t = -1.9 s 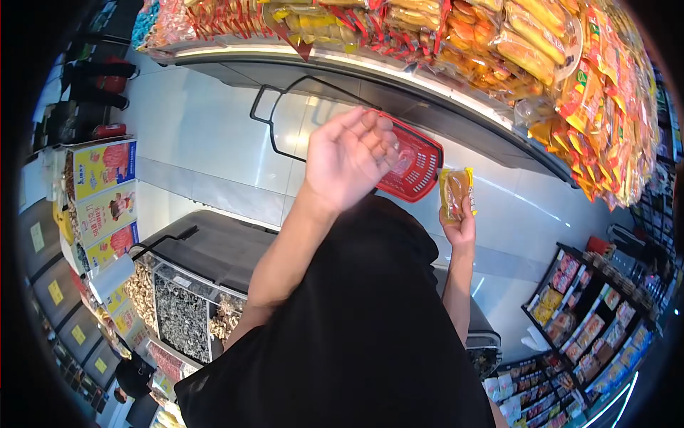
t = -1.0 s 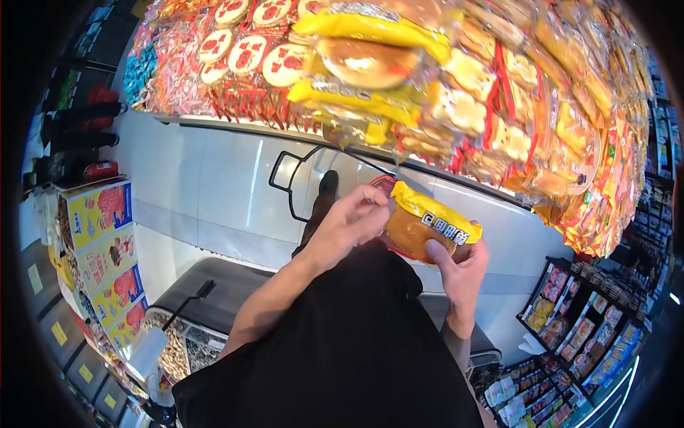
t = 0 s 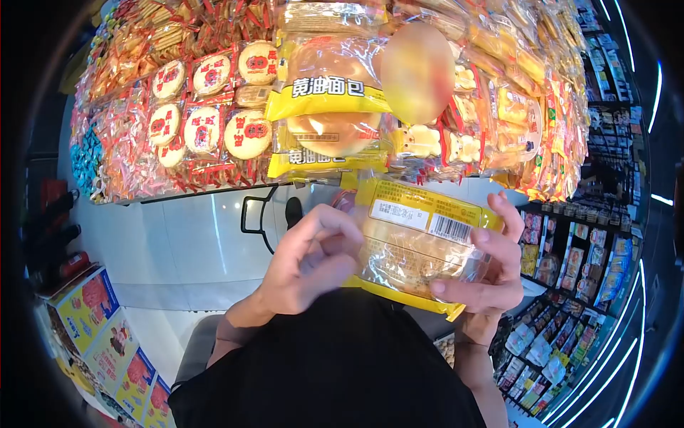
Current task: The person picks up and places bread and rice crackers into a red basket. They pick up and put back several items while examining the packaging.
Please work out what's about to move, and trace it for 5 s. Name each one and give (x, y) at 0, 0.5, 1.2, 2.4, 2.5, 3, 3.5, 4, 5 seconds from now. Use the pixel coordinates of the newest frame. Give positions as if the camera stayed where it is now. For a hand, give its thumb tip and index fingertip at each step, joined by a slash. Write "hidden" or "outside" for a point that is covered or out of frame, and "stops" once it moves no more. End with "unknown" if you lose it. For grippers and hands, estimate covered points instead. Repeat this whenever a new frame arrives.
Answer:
yellow packet of round butter bread: (419, 244) (389, 196) (349, 87) stops
red shopping basket with black handle: (344, 201) (344, 201) (344, 201) (412, 227) (426, 233) (442, 229) (441, 217) (448, 212) (432, 208)
left hand: (352, 269)/(353, 241) (292, 261)/(298, 161) (213, 203)/(213, 202) (295, 227)/(294, 235) (326, 235)/(326, 244) (463, 248)/(462, 243) (468, 228)/(469, 228) (482, 214)/(469, 210) (522, 211)/(517, 204)
right hand: (433, 284)/(435, 292) (470, 212)/(467, 195) (484, 54)/(454, 37) (480, 265)/(477, 269) (484, 265)/(480, 268) (481, 252)/(483, 248) (468, 233)/(466, 226) (460, 238)/(457, 233) (564, 200)/(567, 191)

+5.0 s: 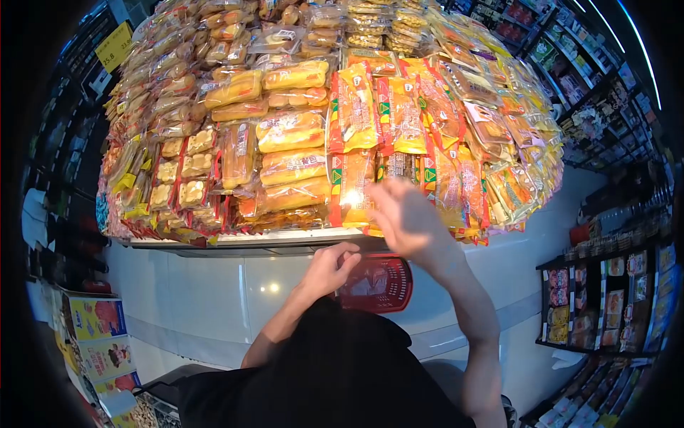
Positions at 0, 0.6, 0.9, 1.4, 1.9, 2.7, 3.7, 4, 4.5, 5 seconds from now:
red shopping basket with black handle: (371, 282) (371, 282) (371, 282) (371, 282) (371, 282) (391, 283) (364, 282) stops
orange-red packet of long bread: (354, 107) (363, 46) (285, 225) (369, 285) (394, 284) (396, 280) (371, 277) stops
left hand: (356, 257)/(354, 249) (329, 270)/(331, 261) (235, 252)/(286, 220) (315, 244)/(316, 234) (333, 224)/(340, 228) (338, 294)/(325, 280) (357, 312)/(360, 309) outside outside (165, 411)/(148, 417)
right hand: (375, 217)/(372, 198) (388, 34)/(380, 24) (318, 282)/(305, 270) (413, 289)/(405, 288) (402, 286)/(400, 285) (398, 299)/(398, 299) (389, 289)/(387, 289) (374, 296)/(375, 294) (368, 296)/(368, 295) (375, 296)/(375, 295)

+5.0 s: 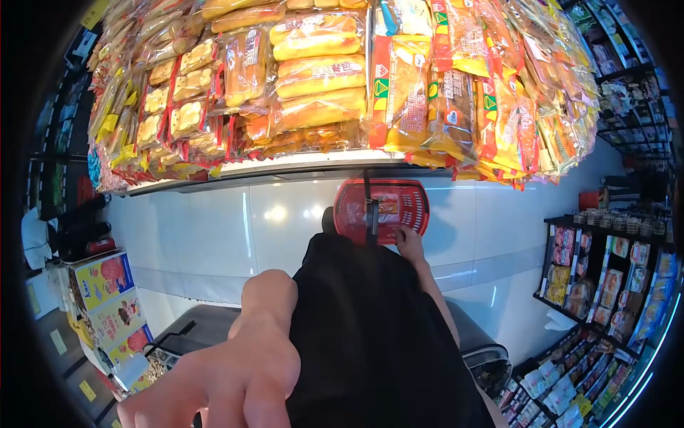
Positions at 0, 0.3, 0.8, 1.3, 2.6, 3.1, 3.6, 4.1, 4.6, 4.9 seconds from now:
red shopping basket with black handle: (382, 211) (382, 211) (382, 211) (382, 211) (382, 211) (382, 211) (382, 211) (401, 215) (409, 217) (402, 218)
orange-red packet of long bread: (402, 94) (402, 94) (402, 94) (402, 94) (347, 133) (336, 181) (426, 220) (413, 241) (404, 215) (391, 213)
right hand: (397, 230)/(397, 229) (400, 231)/(400, 229) (401, 232)/(400, 232) (400, 233)/(400, 233) (361, 210)/(359, 179) (348, 242)/(359, 193) (444, 252)/(453, 226) (421, 240)/(422, 238) (409, 224)/(411, 221) (390, 227)/(389, 223)

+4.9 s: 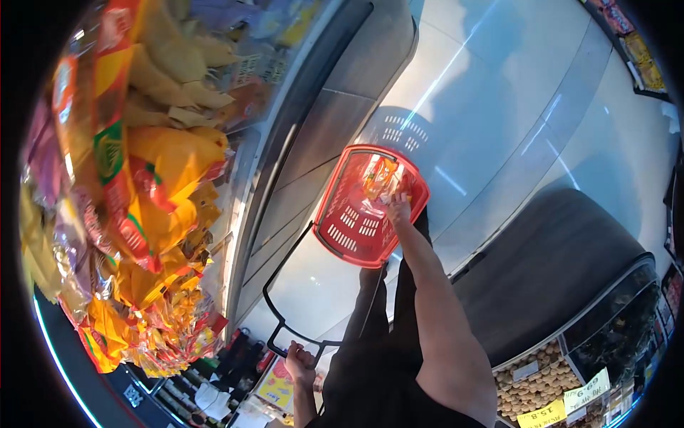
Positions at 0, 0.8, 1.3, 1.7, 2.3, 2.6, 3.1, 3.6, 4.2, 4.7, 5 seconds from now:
red shopping basket with black handle: (370, 205) (286, 300) (235, 391) (228, 389) (235, 364) (304, 272) (346, 215) (322, 296) (286, 367) (277, 383) (263, 390)
orange-red packet of long bread: (64, 286) (64, 286) (64, 286) (54, 285) (353, 248) (372, 190) (391, 173) (384, 176) stops
left hand: (291, 341)/(299, 349) (295, 339)/(301, 345) (280, 342)/(285, 342) (276, 336)/(280, 340) (281, 335)/(285, 340) (292, 337)/(295, 340) (301, 336)/(304, 337) (301, 333)/(307, 334) (301, 326)/(311, 324) (295, 329)/(302, 323) (282, 326)/(295, 323)
right hand: (387, 205)/(387, 198) (309, 322)/(306, 312) (85, 351)/(60, 335) (65, 318)/(47, 288) (320, 276)/(321, 269) (364, 213)/(370, 191) (392, 192)/(392, 187) (451, 202)/(454, 195) (360, 261)/(361, 259) (290, 337)/(309, 330) (242, 390)/(255, 392)

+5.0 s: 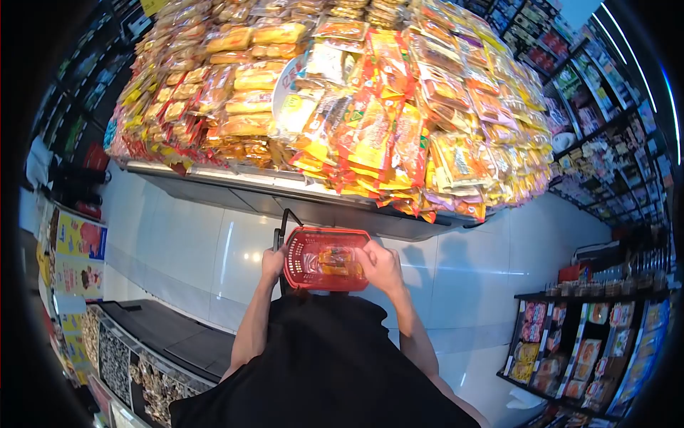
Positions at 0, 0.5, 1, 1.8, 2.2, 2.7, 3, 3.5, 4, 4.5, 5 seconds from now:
red shopping basket with black handle: (328, 259) (320, 251) (312, 248) (312, 246) (311, 248) (305, 246) (300, 245) (280, 239) (263, 224) (248, 222) (299, 243)
orange-red packet of long bread: (369, 134) (369, 134) (369, 134) (387, 103) (309, 183) (307, 184) (305, 170) (244, 255) (295, 249) (302, 251) (311, 252)
orange packet of dark brown bread: (324, 123) (324, 123) (324, 123) (324, 123) (324, 123) (324, 123) (324, 123) (257, 214) (295, 237) (311, 250) (321, 252)
left hand: (285, 245)/(287, 253) (284, 237)/(286, 249) (274, 225)/(278, 237) (278, 228)/(279, 236) (278, 227)/(280, 236) (276, 227)/(279, 236) (274, 226)/(278, 235) (264, 226)/(266, 233) (241, 229)/(241, 235) (235, 233)/(233, 234) (239, 248)/(239, 255)
right hand: (357, 250)/(367, 257) (312, 236)/(325, 242) (345, 164)/(354, 142) (418, 74)/(417, 71) (314, 156)/(312, 151) (311, 160)/(309, 148) (307, 149)/(301, 139) (256, 224)/(246, 214) (300, 250)/(298, 248) (303, 260)/(305, 260) (307, 274)/(307, 275)

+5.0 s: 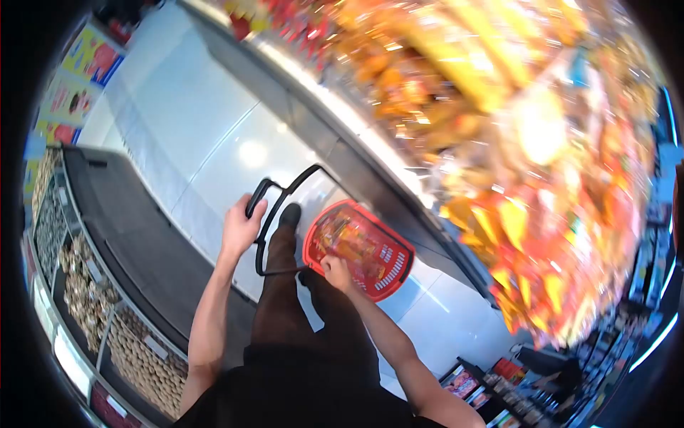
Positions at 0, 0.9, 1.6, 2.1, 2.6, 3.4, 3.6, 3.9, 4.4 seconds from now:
red shopping basket with black handle: (358, 250) (384, 292) (382, 281) (401, 279) (412, 300) (416, 289) (409, 288) (400, 289) (401, 291)
orange-red packet of long bread: hidden (638, 187) (659, 256) (410, 291) (396, 278) (381, 265) stops
left hand: (265, 202)/(257, 208) (343, 248)/(338, 255) (345, 246)/(341, 257) (343, 247)/(337, 256) (366, 281)/(363, 287) (353, 271)/(348, 274) (348, 262)/(342, 260) (338, 248)/(328, 252) (346, 243)/(337, 245)
right hand: (324, 261)/(324, 262) (623, 258)/(628, 259) unknown

